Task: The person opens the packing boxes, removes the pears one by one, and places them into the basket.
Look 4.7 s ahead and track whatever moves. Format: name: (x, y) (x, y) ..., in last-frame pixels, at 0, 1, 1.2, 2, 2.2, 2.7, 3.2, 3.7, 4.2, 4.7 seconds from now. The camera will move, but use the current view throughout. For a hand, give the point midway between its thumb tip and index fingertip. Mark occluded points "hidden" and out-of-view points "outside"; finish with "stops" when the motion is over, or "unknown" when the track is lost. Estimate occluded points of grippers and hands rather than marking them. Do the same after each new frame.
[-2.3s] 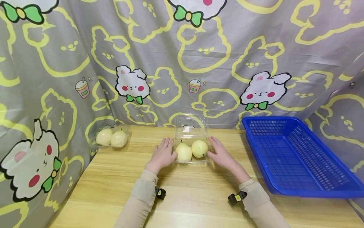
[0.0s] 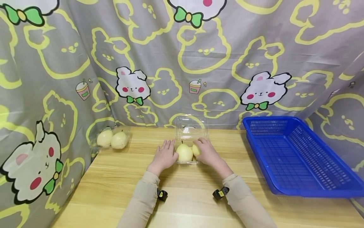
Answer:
yellow pear: (198, 149) (198, 148) (198, 147) (207, 141) (209, 139) (218, 134) (228, 127) (240, 118) (254, 117) (260, 119)
right hand: (196, 150) (195, 148) (195, 147) (204, 141) (207, 139) (216, 134) (227, 126) (239, 117) (253, 115) (259, 117)

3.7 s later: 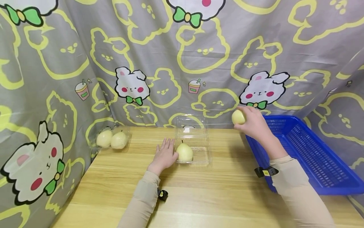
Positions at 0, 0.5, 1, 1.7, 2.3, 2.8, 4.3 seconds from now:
yellow pear: (239, 118) (253, 116) (259, 118) (259, 124) (257, 129) (257, 134) (255, 132)
right hand: (238, 117) (252, 114) (258, 116) (258, 122) (258, 128) stops

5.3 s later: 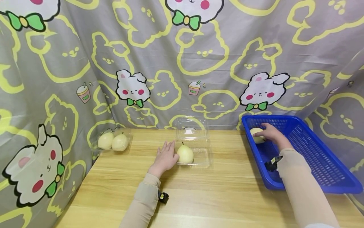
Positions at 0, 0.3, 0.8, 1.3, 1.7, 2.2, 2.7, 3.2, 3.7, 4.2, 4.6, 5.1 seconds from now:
right hand: (260, 130) (261, 129) (261, 124) (257, 119) (255, 116) (254, 111) (251, 109) (241, 112) (227, 119) (214, 126) (204, 132) (196, 139)

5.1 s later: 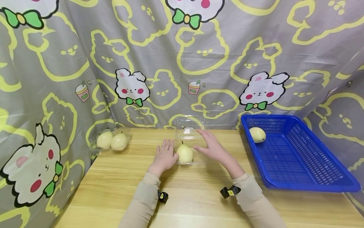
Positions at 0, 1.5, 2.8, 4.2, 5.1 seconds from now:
yellow pear: (185, 153) (184, 153) (186, 152) (188, 150) (194, 145)
right hand: (195, 138) (181, 150) (183, 151) (186, 149) (192, 144)

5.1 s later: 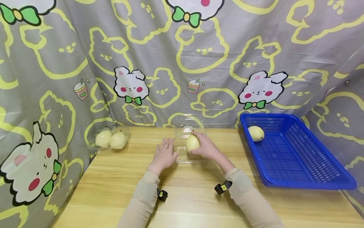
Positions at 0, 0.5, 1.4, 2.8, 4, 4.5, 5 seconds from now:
yellow pear: (193, 144) (199, 140) (210, 131) (231, 122) (248, 120) (254, 120) (257, 120)
right hand: (191, 143) (196, 139) (208, 130) (231, 119) (247, 118) (252, 117) (257, 118)

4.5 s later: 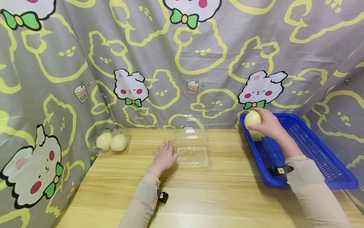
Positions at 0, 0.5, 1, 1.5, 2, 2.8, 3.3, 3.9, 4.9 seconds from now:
yellow pear: (253, 120) (257, 120) (263, 122) (267, 124) (269, 127) (271, 132) stops
right hand: (252, 117) (256, 118) (263, 118) (268, 121) unknown

